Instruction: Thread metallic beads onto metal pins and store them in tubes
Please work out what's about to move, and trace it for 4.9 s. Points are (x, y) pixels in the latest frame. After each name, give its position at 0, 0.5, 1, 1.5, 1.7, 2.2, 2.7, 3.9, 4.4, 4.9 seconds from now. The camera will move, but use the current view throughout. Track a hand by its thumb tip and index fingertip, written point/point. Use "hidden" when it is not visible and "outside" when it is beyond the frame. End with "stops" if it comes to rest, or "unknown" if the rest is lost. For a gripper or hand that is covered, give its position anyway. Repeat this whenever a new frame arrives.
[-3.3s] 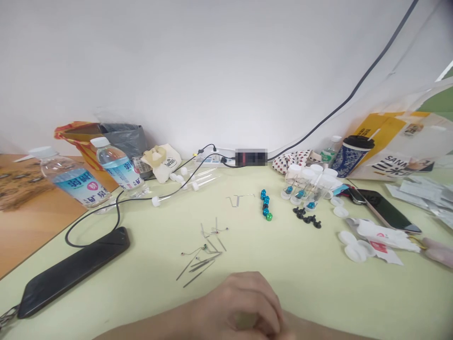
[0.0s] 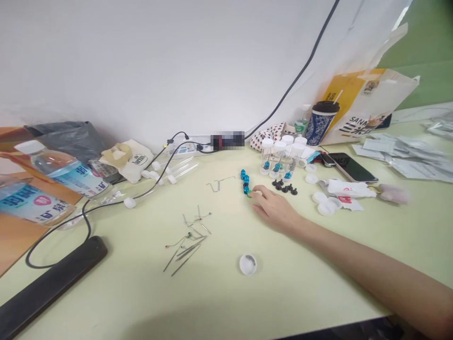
green metallic bead: (250, 195) (249, 198) (243, 230) stops
small silver hex key: (210, 186) (209, 185) (207, 200) (250, 217) (250, 216) (254, 209) stops
bent metal pin with ring tip: (194, 230) (194, 230) (194, 230) (194, 230) (197, 226) (204, 219) (224, 217) hidden hidden hidden
right hand: (256, 205)/(250, 196) (255, 205)/(248, 199) (246, 230)/(239, 226) (254, 221)/(247, 222) (255, 216)/(250, 220) (258, 208)/(255, 213) stops

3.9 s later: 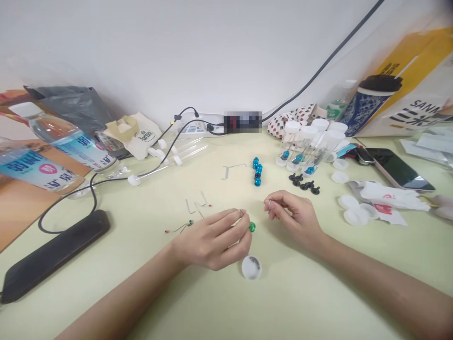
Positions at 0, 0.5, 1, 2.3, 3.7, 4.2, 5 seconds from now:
green metallic bead: (251, 227) (251, 227) (251, 227) (255, 227) (263, 223) (264, 225) (258, 225)
left hand: (243, 233)/(243, 239) (243, 231)/(244, 236) (244, 232)/(245, 235) (249, 232)/(249, 237) (244, 231)/(254, 233) (258, 223)/(267, 224) (250, 218)/(256, 215)

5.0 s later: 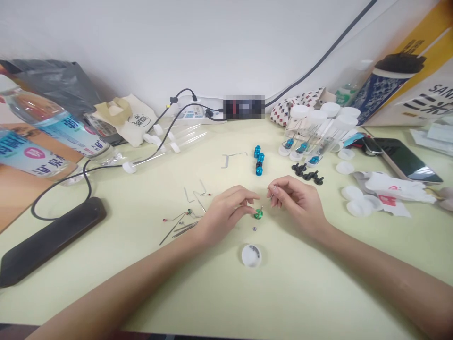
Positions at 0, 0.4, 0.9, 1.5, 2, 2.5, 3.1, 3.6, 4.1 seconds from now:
white cap of tiny screws: (251, 255) (251, 255) (245, 246) (251, 251) stops
small silver hex key: (269, 190) (276, 193) (258, 247) (258, 245) (259, 245) (259, 247) (262, 240) stops
left hand: (251, 207)/(257, 205) (254, 295)/(250, 251) (248, 260)/(247, 244) (255, 267)/(249, 247) (256, 268)/(248, 248) (257, 270)/(249, 248) (263, 276)/(247, 250) (260, 272)/(251, 248) (260, 271)/(249, 247)
right hand: (274, 190)/(270, 194) (285, 185)/(281, 190) (283, 245)/(272, 254) (270, 241)/(263, 246) (269, 242)/(261, 248) (271, 246)/(264, 253) (272, 236)/(269, 245) (270, 228)/(282, 245) (275, 240)/(271, 245)

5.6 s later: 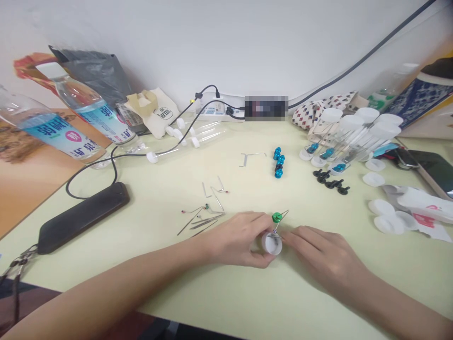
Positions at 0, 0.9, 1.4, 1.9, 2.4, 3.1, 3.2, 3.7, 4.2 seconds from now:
small silver hex key: (280, 238) (281, 240) (290, 254) (307, 239) (308, 227) (299, 216) stops
bent metal pin with ring tip: (282, 217) (282, 217) (282, 217) (276, 216) (268, 215) (278, 192) (279, 192) (275, 195) (281, 190)
left hand: (272, 255)/(268, 242) (283, 262)/(270, 241) (282, 268)/(268, 241) (267, 222)/(275, 217) (276, 220)/(282, 217) (282, 217)/(287, 215) (283, 218)/(287, 215) (284, 225)/(288, 218) (279, 211)/(291, 206)
right hand: (299, 244)/(285, 240) (291, 236)/(291, 247) (302, 242)/(304, 255) (317, 233)/(314, 242) (317, 229)/(314, 237) (312, 223)/(313, 232) stops

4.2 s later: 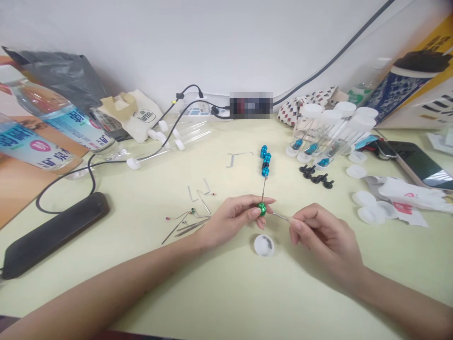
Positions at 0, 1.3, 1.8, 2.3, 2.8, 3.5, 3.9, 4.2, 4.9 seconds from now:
small silver hex key: (281, 216) (276, 217) (277, 217) (277, 217) (275, 222) (277, 219) (276, 219) (275, 219) (274, 224)
bent metal pin with ring tip: (263, 190) (264, 193) (269, 194) (270, 197) (267, 203) (262, 198) (262, 198) (261, 199) (263, 202)
left hand: (263, 211)/(276, 206) (268, 221)/(272, 216) (269, 221)/(275, 214) (270, 223)/(275, 217) (270, 222)/(271, 227) (267, 217)/(265, 227) (268, 219)/(267, 227) (269, 223)/(270, 224) (270, 225)/(269, 227)
right hand: (295, 224)/(297, 233) (288, 224)/(291, 232) (289, 226)/(291, 233) (289, 227)/(291, 231) (287, 227)/(288, 235) (290, 224)/(282, 219) (303, 229)/(287, 226) (302, 231)/(286, 225) (290, 225)/(281, 230)

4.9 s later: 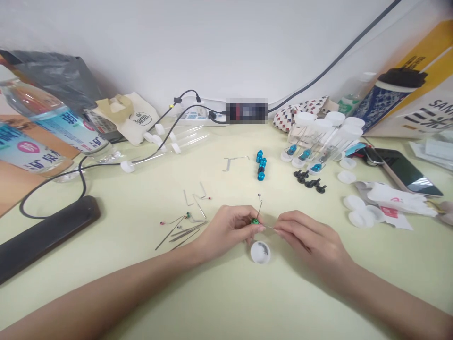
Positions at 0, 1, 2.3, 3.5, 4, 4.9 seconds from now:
green metallic bead: (255, 222) (252, 217) (249, 213) (250, 215) (252, 218) (250, 215)
small silver hex key: (270, 229) (269, 223) (271, 219) stops
bent metal pin with ring tip: (259, 207) (254, 203) (250, 199) stops
left hand: (265, 229)/(265, 232) (264, 224)/(262, 228) (260, 218)/(261, 221) (261, 221)/(263, 223) (264, 225)/(265, 224) (261, 220)/(261, 221)
right hand: (285, 230)/(276, 234) (298, 238)/(281, 231) (283, 233)/(273, 222) (292, 227)/(277, 221) (296, 234)/(279, 229) (285, 233)/(275, 225)

